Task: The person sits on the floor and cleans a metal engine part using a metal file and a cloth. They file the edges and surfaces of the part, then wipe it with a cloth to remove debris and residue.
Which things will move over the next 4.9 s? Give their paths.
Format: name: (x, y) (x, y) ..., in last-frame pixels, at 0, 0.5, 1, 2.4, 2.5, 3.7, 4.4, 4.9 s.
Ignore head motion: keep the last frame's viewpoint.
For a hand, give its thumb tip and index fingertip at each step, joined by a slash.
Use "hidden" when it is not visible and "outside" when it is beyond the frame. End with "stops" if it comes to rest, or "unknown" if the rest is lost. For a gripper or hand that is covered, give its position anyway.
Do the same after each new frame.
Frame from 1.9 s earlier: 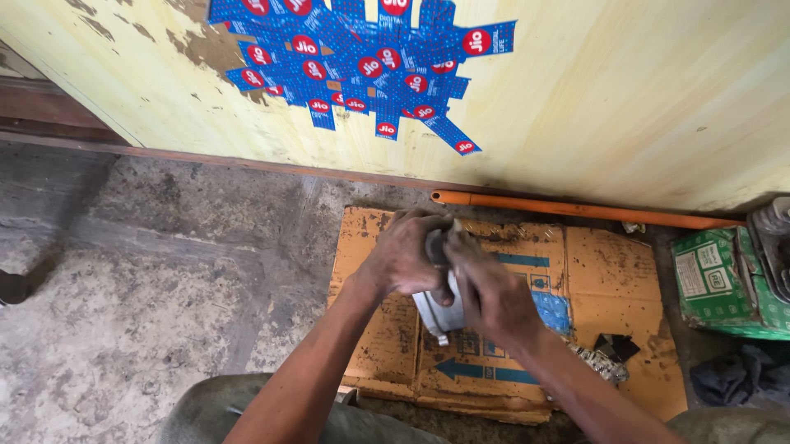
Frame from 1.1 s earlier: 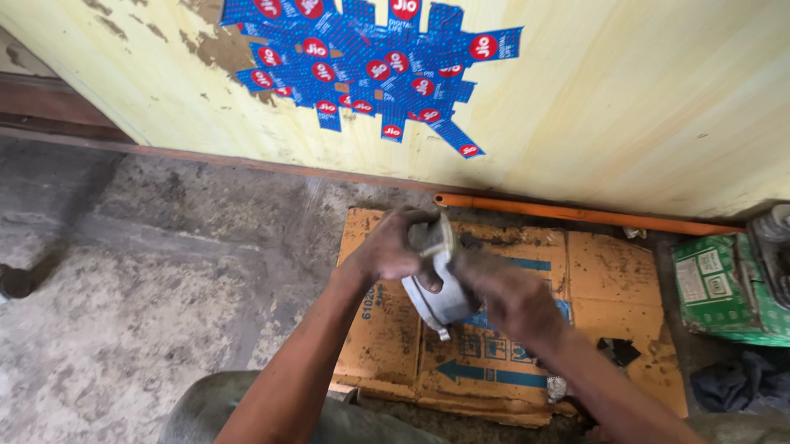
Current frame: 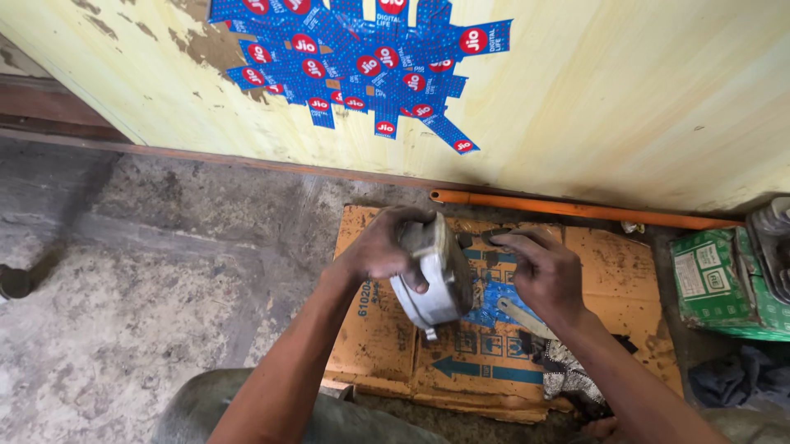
silver metal engine cover: (432, 276) (422, 270) (412, 268) (415, 302) (419, 308) (408, 306) stops
small dark piece of sandpaper: (491, 237) (450, 259) (420, 259) (441, 280) (450, 280) hidden hidden hidden
left hand: (416, 291)/(428, 217) (430, 228)/(403, 216) (418, 233)/(388, 222) (405, 286)/(350, 279) (404, 285)/(364, 250) (409, 255)/(406, 261) (408, 257)/(406, 265) (408, 255)/(409, 269)
right hand: (516, 249)/(491, 239) (462, 275)/(453, 253) (428, 295)/(411, 270) (450, 296)/(444, 277) (455, 292)/(450, 276) (446, 307)/(437, 277) (465, 323)/(445, 293) (450, 320)/(438, 290)

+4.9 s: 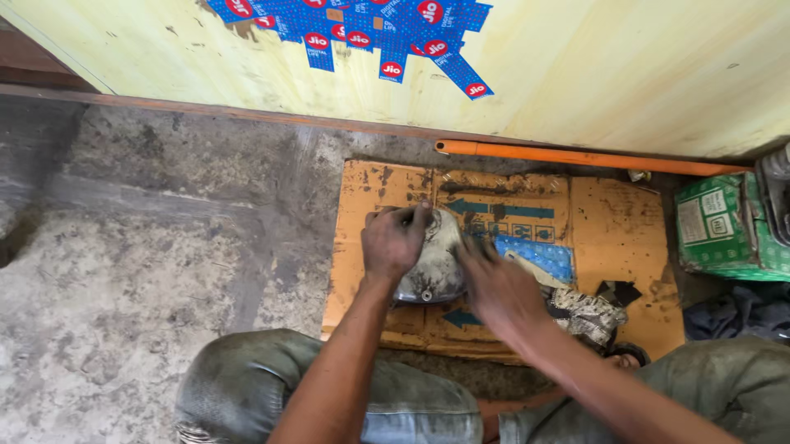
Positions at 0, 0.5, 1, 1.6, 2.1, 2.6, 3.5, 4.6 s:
small dark piece of sandpaper: hidden hidden hidden hidden hidden hidden (462, 272) (482, 248)
right hand: (471, 270)/(458, 240) (457, 272)/(452, 243) (467, 287)/(454, 256) (471, 282)/(455, 247) (463, 270)/(452, 237) (468, 280)/(455, 253) (473, 280)/(461, 256) (477, 252)/(473, 252)

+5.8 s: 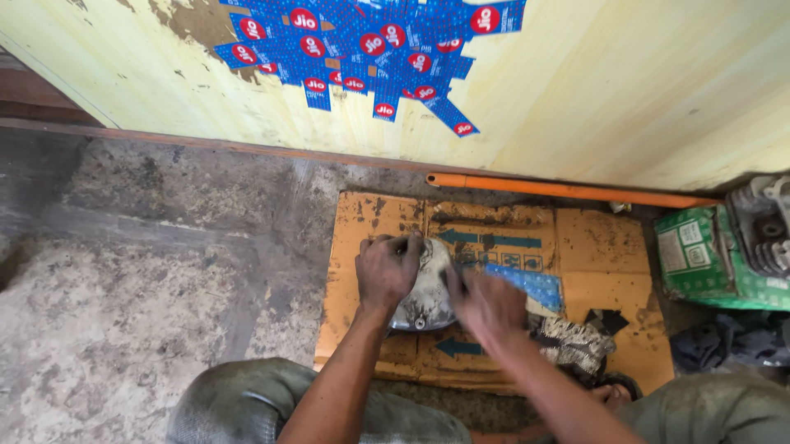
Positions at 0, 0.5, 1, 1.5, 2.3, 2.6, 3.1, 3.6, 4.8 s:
small dark piece of sandpaper: (451, 279) (450, 290) (443, 263) (464, 297) (460, 265) (463, 268) (461, 267) (442, 259) (447, 259)
right hand: (446, 272)/(468, 302) (445, 280)/(461, 299) (445, 269)/(468, 296) (459, 287)/(476, 304) (457, 273)/(465, 250) (459, 285)/(463, 274) (445, 314)/(463, 261) (412, 316)/(434, 255) (416, 332)/(441, 247)

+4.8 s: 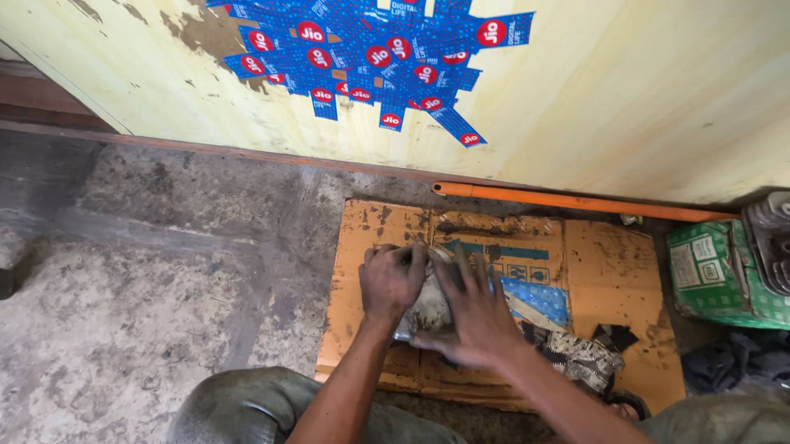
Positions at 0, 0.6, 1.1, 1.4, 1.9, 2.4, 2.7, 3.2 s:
silver metal engine cover: (423, 297) (424, 298) (425, 296) (426, 293) (430, 299) (445, 312) (438, 307) (437, 303)
small dark piece of sandpaper: (452, 271) (461, 289) (453, 267) (463, 270) (480, 276) (497, 281) (474, 277) hidden
left hand: (422, 244)/(416, 252) (419, 246)/(416, 254) (421, 245)/(411, 255) (421, 244)/(415, 256) (432, 250)/(412, 263) (470, 310)/(428, 246) (460, 370)/(443, 253) (434, 360)/(443, 253)
right hand: (419, 345)/(446, 259) (429, 367)/(453, 280) (421, 308)/(446, 251) (430, 303)/(456, 248) (450, 304)/(462, 257) (485, 290)/(489, 257) (453, 314)/(466, 269) (439, 320)/(468, 257)

